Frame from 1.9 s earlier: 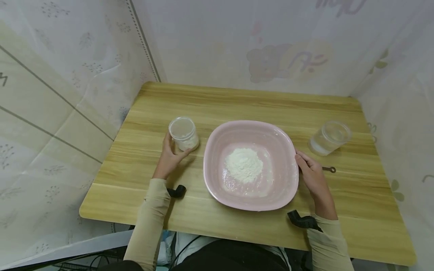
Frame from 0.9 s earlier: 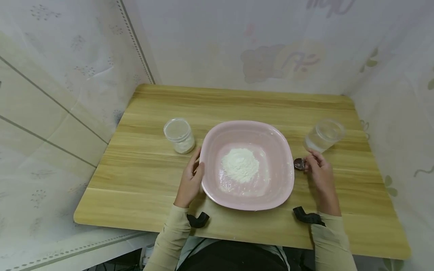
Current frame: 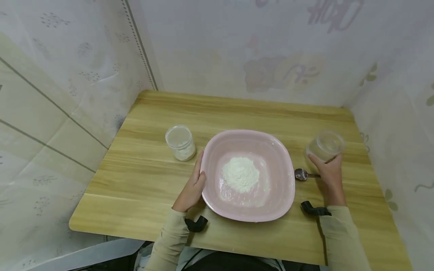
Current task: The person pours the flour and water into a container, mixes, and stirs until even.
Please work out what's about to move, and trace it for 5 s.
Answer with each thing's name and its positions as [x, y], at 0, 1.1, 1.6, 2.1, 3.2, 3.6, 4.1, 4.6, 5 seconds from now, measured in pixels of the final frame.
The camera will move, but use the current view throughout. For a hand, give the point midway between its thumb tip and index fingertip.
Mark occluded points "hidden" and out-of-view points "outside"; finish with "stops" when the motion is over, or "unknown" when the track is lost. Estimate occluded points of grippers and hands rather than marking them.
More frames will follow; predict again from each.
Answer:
clear plastic water jar: [324, 148] [322, 148] [317, 137] [296, 136] [280, 142] [276, 147] [271, 154] [278, 158] [282, 156]
right hand: [317, 149] [315, 145] [306, 136] [289, 136] [278, 144] [274, 148] [268, 156] [275, 161] [280, 157]

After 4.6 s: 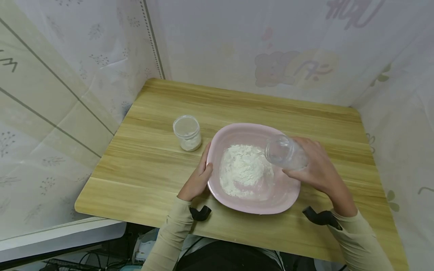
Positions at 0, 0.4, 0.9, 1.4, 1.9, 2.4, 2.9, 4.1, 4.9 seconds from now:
clear plastic water jar: [286, 153] [291, 151] [289, 142] [279, 143] [281, 153] [292, 153] [300, 147] [278, 147] [292, 148]
right hand: [282, 156] [287, 152] [286, 145] [277, 146] [279, 154] [290, 156] [298, 150] [276, 148] [290, 150]

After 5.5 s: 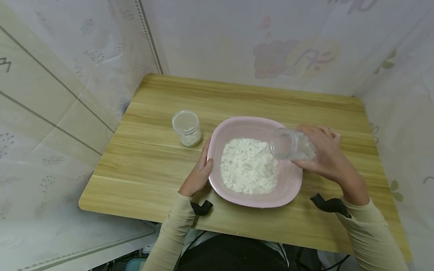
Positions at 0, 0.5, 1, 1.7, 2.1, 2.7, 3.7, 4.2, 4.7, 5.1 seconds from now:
clear plastic water jar: [292, 145] [300, 141] [294, 143] [303, 133] [330, 127] [319, 134] stops
metal spoon: [314, 165] [314, 165] [314, 165] [314, 165] [314, 165] [314, 165] [314, 165] [323, 165] [327, 164] [331, 152]
right hand: [290, 146] [299, 142] [293, 144] [298, 135] [320, 127] [309, 135] [331, 155] [325, 167] [335, 163] [346, 154]

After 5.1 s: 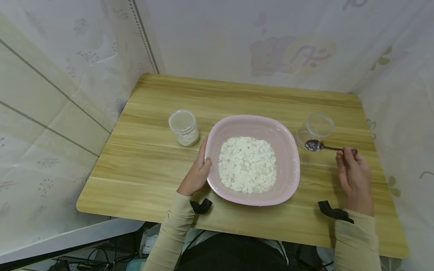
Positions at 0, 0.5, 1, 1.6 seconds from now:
metal spoon: [329, 148] [283, 144] [267, 136] [236, 133]
right hand: [344, 151] [289, 139] [272, 132] [241, 129]

